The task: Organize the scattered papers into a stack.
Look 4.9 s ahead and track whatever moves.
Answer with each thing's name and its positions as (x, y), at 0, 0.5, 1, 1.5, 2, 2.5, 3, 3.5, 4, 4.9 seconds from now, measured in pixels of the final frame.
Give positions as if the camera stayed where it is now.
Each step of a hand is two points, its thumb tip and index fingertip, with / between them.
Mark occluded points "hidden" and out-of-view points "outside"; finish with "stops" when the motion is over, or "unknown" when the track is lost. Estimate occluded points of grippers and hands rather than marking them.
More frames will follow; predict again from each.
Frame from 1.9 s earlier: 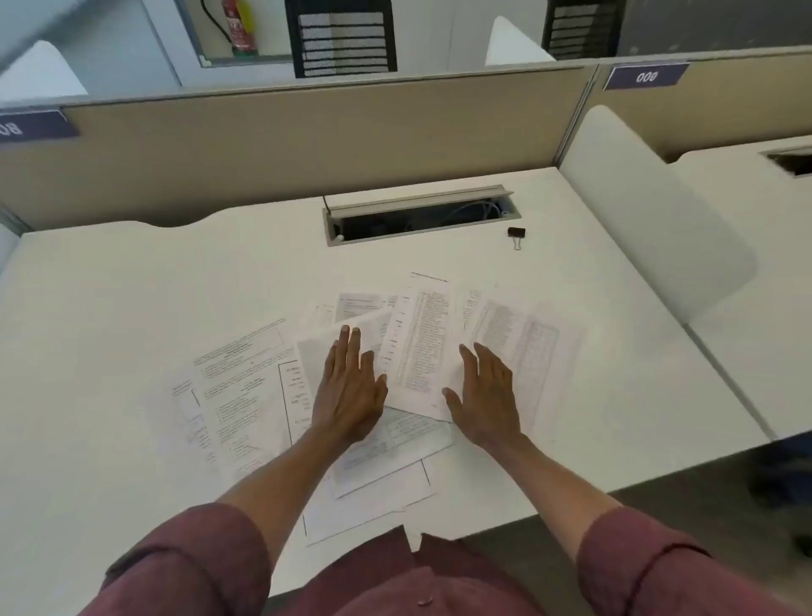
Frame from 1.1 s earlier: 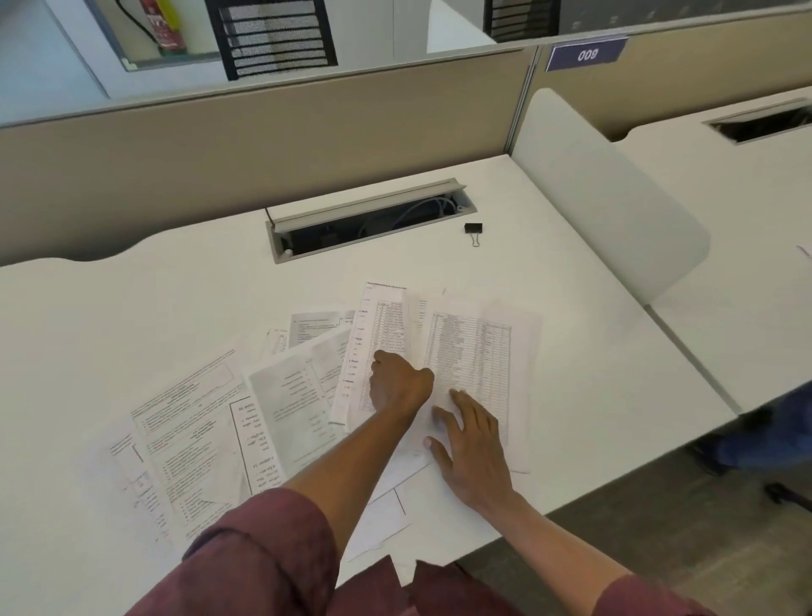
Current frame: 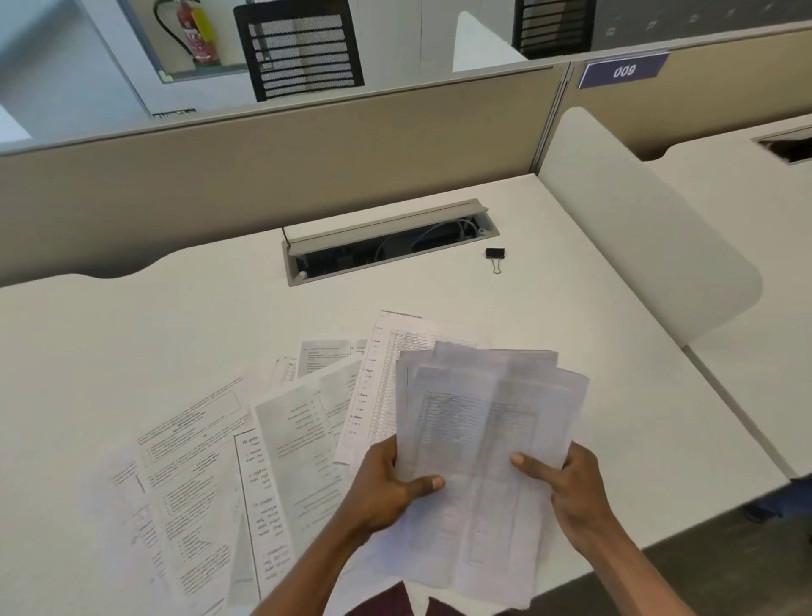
stack of printed papers: (480, 467) (484, 423) (472, 426) (457, 428) (467, 427) (424, 437) (388, 459) (388, 461) (386, 461) (444, 432)
left hand: (444, 473)/(433, 441) (435, 401)/(432, 391) (383, 372)/(360, 381) (407, 376)/(381, 384) (438, 395)/(428, 374) (377, 423)/(374, 403) (323, 439)/(290, 446) (338, 428)/(310, 438) (344, 430)/(324, 424) (301, 443)/(246, 458)
right hand: (514, 459)/(519, 433) (502, 416)/(516, 395) (492, 410)/(505, 394) (478, 409)/(492, 392) (495, 391)/(506, 389) (458, 424)/(460, 400) (420, 424)/(422, 403) (419, 428)/(420, 408) (417, 428)/(420, 407) (467, 419)/(472, 393)

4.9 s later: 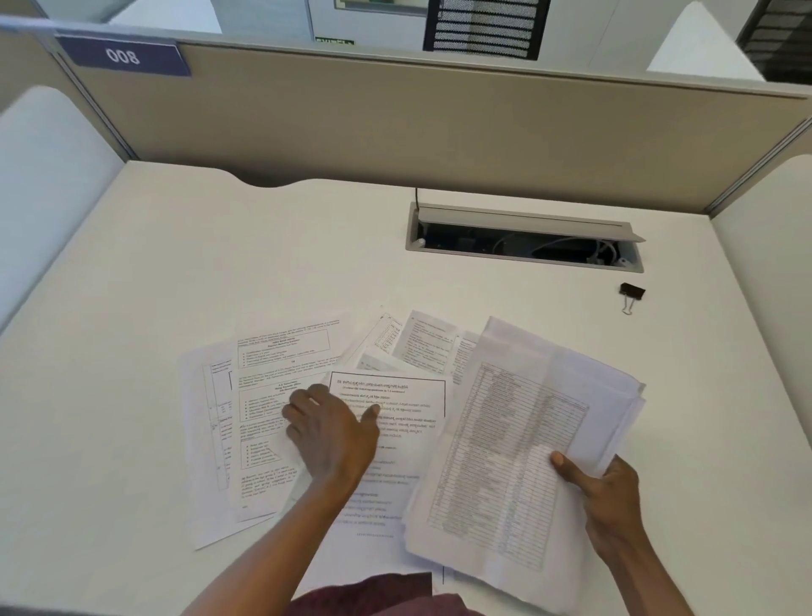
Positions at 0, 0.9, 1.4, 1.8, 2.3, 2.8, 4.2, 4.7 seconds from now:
stack of printed papers: (520, 460) (492, 468) (484, 468) (489, 452) (481, 445) (454, 438) (483, 419) (535, 325)
left hand: (376, 407)/(324, 399) (377, 418)/(358, 416) (423, 393)/(411, 383) (438, 366)/(415, 372) (461, 365)/(405, 361) (418, 370)/(400, 364) (442, 377)/(436, 363) (468, 313)/(464, 281)
right hand: (550, 458)/(564, 434) (529, 465)/(541, 442) (524, 466)/(532, 441) (521, 434)/(543, 409) (508, 421)/(536, 408) (484, 425)/(514, 415) (512, 415)/(543, 385) (546, 364)/(582, 329)

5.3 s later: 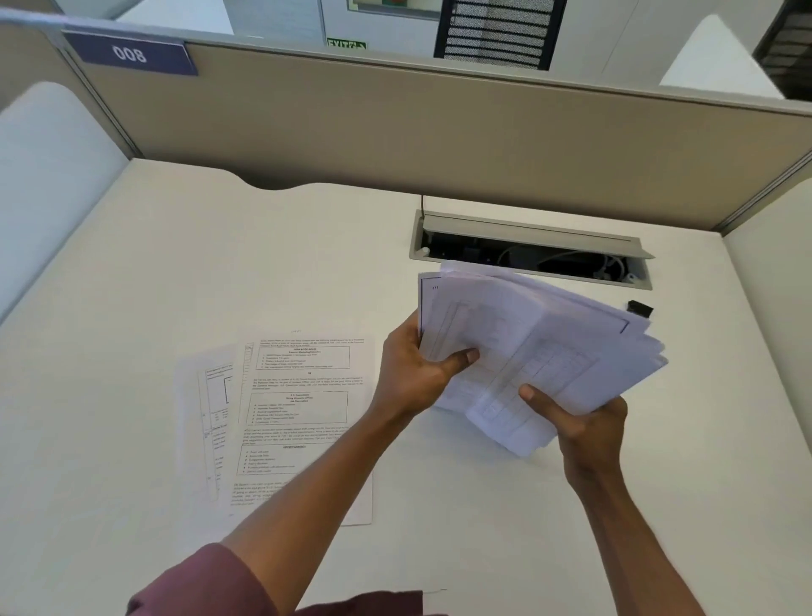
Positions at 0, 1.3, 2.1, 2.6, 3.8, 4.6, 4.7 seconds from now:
stack of printed papers: (527, 353) (524, 365) (320, 426) (302, 433) (263, 444) (257, 439) (255, 439)
left hand: (476, 346)/(453, 312) (440, 369)/(440, 346) (272, 446)/(261, 438) (267, 415)/(222, 413) (215, 424)/(201, 431) (216, 412)/(183, 410) (222, 418)/(216, 410)
right hand: (523, 394)/(552, 363) (515, 410)/(535, 382) (351, 445)/(371, 400) (336, 451)/(362, 406) (315, 435)/(327, 407) (309, 432)/(319, 399) (310, 430)/(321, 403)

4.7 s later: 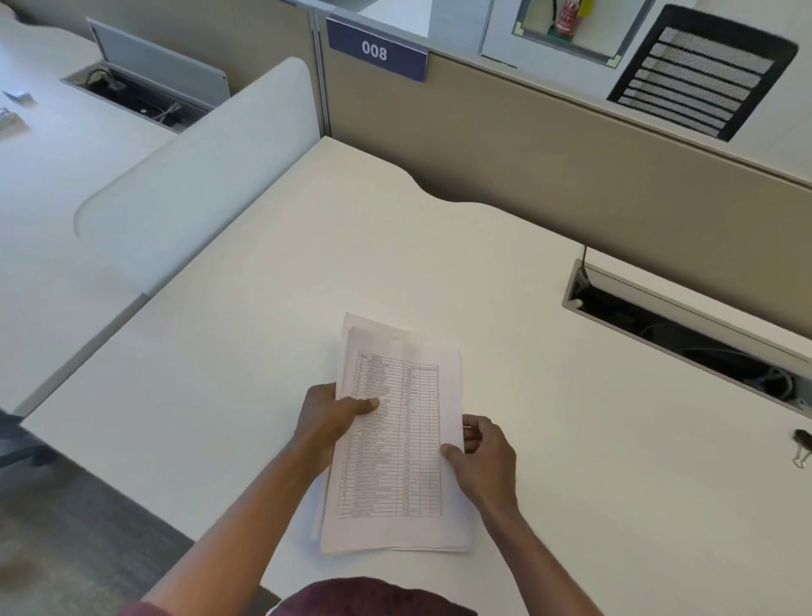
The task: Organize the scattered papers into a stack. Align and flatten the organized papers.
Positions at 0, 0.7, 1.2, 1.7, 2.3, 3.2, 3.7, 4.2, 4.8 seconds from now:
stack of printed papers: (396, 438) (557, 356) (549, 383) (547, 379) (555, 386) (550, 379) (567, 390) (555, 385) (553, 386)
left hand: (377, 409)/(368, 397) (489, 350)/(496, 355) (506, 364)/(507, 343) (504, 376)/(498, 357) (502, 390)/(497, 374) (520, 372)/(523, 342) (509, 378)/(512, 360) (504, 381)/(504, 362) (495, 391)/(483, 378)
right hand: (445, 448)/(458, 423) (572, 404)/(594, 381) (568, 403)/(596, 386) (554, 410)/(582, 394) (552, 416)/(578, 408) (537, 405)/(623, 331) (614, 410)/(745, 360) (575, 422)/(597, 410) (561, 424)/(568, 426)

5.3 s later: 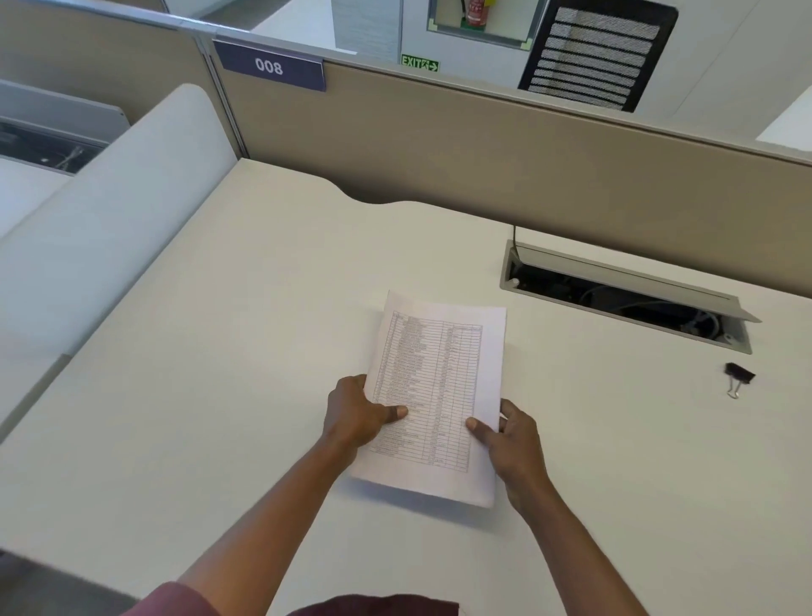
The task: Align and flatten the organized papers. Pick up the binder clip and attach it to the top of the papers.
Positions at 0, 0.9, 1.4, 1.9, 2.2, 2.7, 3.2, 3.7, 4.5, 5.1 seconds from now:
stack of printed papers: (431, 396) (408, 393) (402, 389) stops
black binder clip: (738, 375) (738, 375) (738, 375) (738, 375) (738, 375) (738, 375) (728, 371) (700, 374) (504, 425) (484, 442)
left hand: (405, 412)/(389, 394) (379, 402)/(349, 360) (390, 382)/(350, 355) (506, 433)/(478, 374) (570, 461)/(548, 392) (567, 467)/(549, 398) (566, 465)/(551, 397) (561, 457)/(550, 395) (484, 454)/(487, 454) (468, 460)/(471, 465)
right hand: (467, 421)/(474, 403) (437, 404)/(466, 403) (438, 412)/(464, 402) (525, 441)/(545, 430) (627, 444)/(645, 433) (727, 398)/(757, 382) (725, 384)/(728, 369) (691, 375)/(697, 369) (504, 423)/(512, 415) (484, 436)/(491, 428)

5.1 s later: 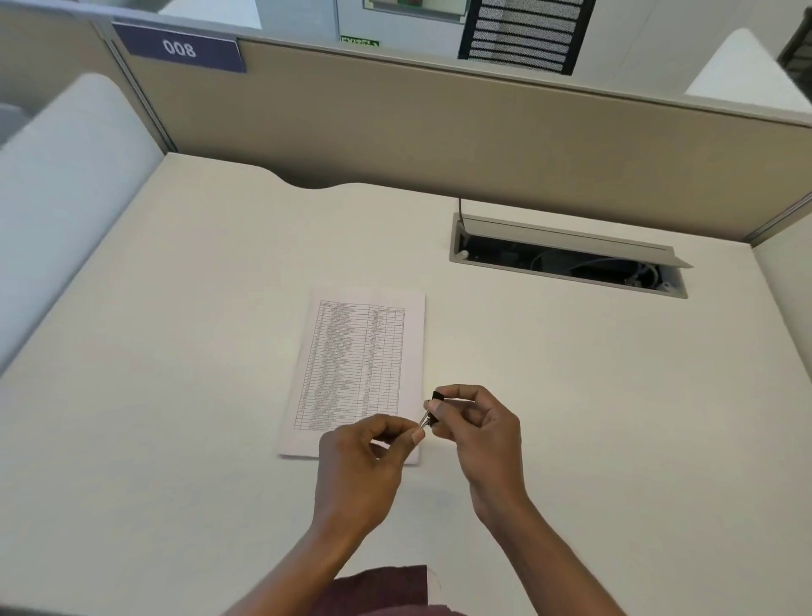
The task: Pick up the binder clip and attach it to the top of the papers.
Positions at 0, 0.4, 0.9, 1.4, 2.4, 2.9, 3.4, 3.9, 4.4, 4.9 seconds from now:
black binder clip: (433, 409) (433, 419) (419, 426) (406, 419) (405, 420) (394, 417) (386, 368) (370, 365) stops
left hand: (419, 428)/(420, 433) (406, 422)/(402, 433) (394, 420)/(395, 435) (380, 413)/(379, 425) (420, 417)/(422, 408) (399, 407)/(401, 406) (342, 367)/(341, 377) (320, 318)/(310, 322) (332, 319)/(308, 314) (322, 320)/(307, 313)
right hand: (434, 403)/(440, 395) (440, 410)/(432, 405) (431, 413)/(415, 411) (433, 415)/(427, 414) (416, 424)/(416, 422) (409, 418)/(416, 397) (393, 360)/(399, 349) (366, 354)/(374, 347) (366, 352)/(377, 357) (367, 351)/(378, 354)

